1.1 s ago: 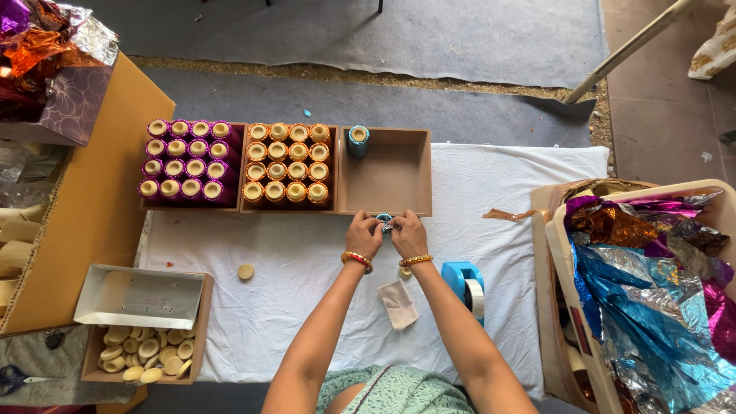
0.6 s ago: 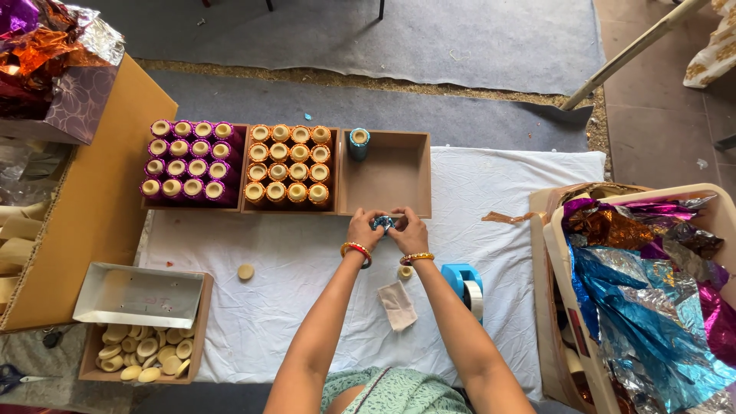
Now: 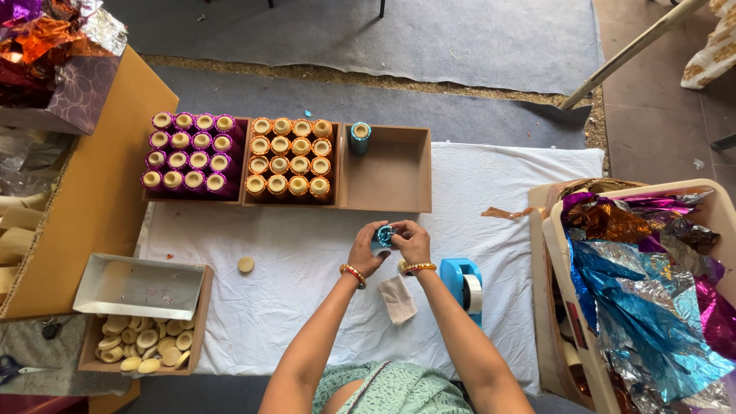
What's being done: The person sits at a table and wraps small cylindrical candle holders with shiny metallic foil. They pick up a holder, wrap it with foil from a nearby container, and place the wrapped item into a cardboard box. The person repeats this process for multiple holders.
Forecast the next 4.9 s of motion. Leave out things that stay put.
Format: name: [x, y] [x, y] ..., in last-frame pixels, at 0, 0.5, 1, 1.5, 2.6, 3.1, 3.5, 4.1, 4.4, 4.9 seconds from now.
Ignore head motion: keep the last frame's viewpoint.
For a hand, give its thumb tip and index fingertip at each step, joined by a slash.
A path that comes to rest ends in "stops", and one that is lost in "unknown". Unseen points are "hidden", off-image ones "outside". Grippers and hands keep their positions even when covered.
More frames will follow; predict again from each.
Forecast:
blue foil-wrapped cylindrical holder: [383, 238] [374, 272] [358, 282] [355, 283] [348, 287] [348, 286] [354, 285] [365, 279] [371, 276] [385, 238]
small cream round cap: [403, 267] [402, 266] [401, 266] [401, 266] hidden hidden [355, 282] [369, 273] [385, 260] [401, 222]
left hand: [386, 252]/[383, 220] [378, 283]/[377, 263] [367, 288]/[360, 274] [365, 288]/[358, 273] [366, 288]/[358, 275] [366, 290]/[359, 275] [365, 286]/[358, 273] [370, 295]/[356, 256] [374, 302]/[372, 268] [341, 269]/[336, 258]
right hand: [393, 235]/[391, 227] [383, 267]/[383, 260] [400, 275]/[398, 265] [395, 270]/[403, 259] [353, 288]/[349, 284] [353, 288]/[349, 284] [350, 303]/[356, 267] [362, 292]/[365, 271] [378, 278]/[379, 260] [391, 239]/[394, 224]

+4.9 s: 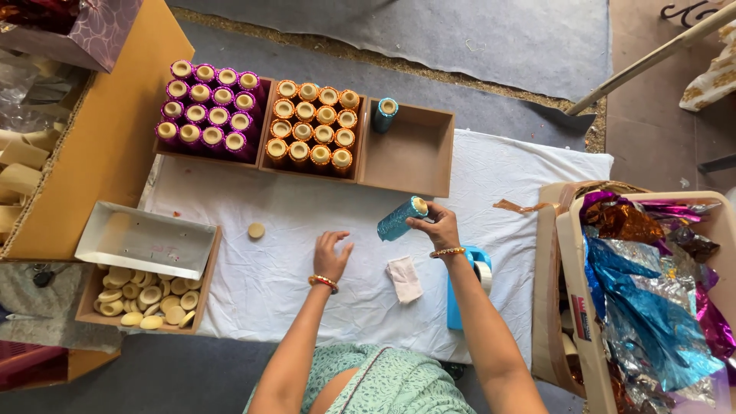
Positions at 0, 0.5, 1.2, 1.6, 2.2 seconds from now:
blue foil-wrapped cylindrical holder: [401, 220] [389, 227] [366, 258] [364, 268] [372, 269]
small cream round cap: [420, 206] [399, 210] [357, 258] hidden hidden
left hand: [351, 246]/[346, 234] [395, 248]/[387, 218] [364, 276]/[361, 235] [354, 285]/[353, 255] [369, 275]/[365, 255]
right hand: [408, 222]/[412, 207] [390, 224]/[397, 216] [365, 269]/[367, 247] [371, 282]/[371, 253] [372, 283]/[378, 244]

